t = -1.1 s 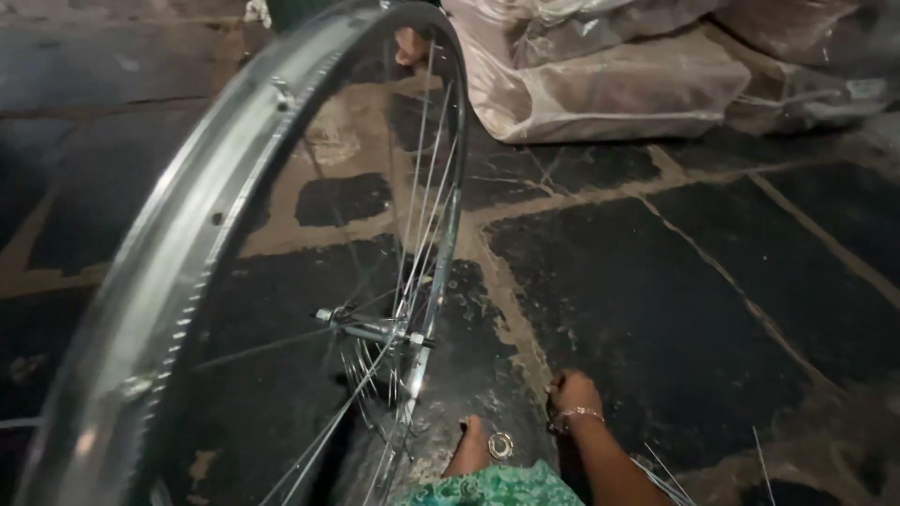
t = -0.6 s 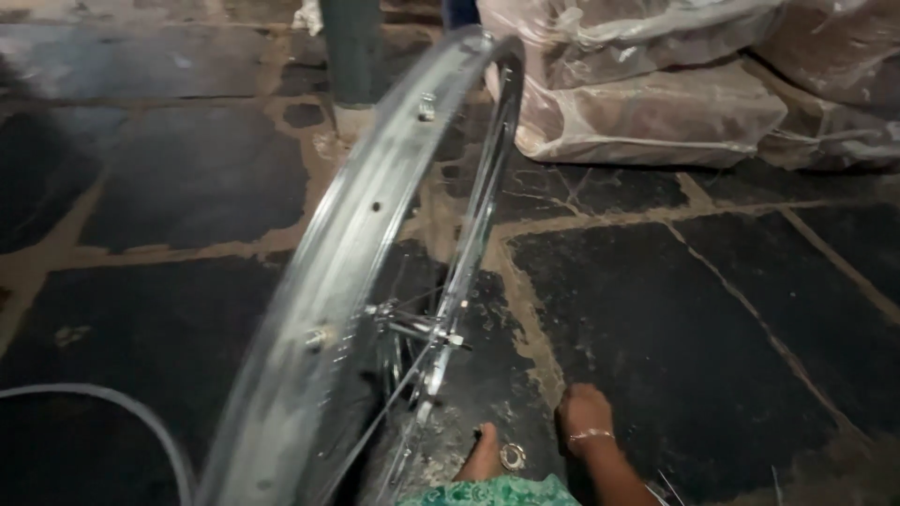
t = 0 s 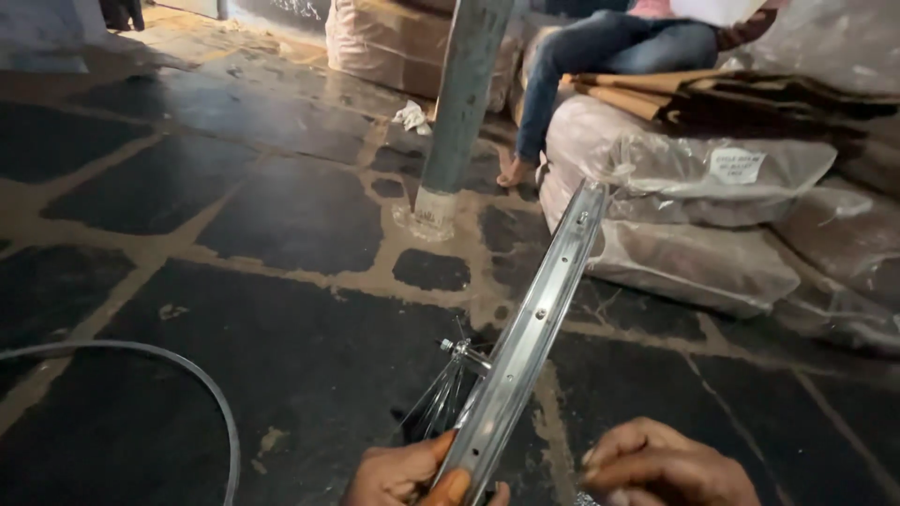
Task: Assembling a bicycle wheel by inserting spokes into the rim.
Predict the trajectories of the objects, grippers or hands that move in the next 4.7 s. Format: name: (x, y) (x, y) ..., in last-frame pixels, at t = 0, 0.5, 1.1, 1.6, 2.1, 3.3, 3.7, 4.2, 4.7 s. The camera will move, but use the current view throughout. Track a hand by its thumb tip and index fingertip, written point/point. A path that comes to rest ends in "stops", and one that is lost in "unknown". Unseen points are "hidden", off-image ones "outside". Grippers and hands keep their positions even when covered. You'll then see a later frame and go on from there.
silver spoked bicycle wheel: (503, 351) (511, 367) (497, 370) (502, 370) (512, 360) (518, 340) stops
left hand: (470, 460)/(484, 427) (476, 504)/(491, 471) (468, 502)/(489, 471) outside/(478, 498) outside/(429, 466) (398, 434)/(381, 402) (415, 460)/(415, 444) (415, 450)/(402, 439) (416, 461)/(417, 442)
right hand: (613, 480)/(604, 471) (495, 485)/(474, 443) (482, 491)/(475, 451) (452, 494)/(475, 475) (450, 479)/(461, 465) (441, 438)/(425, 415) (448, 455)/(447, 433) (449, 450)/(451, 428) (427, 454)/(446, 416)

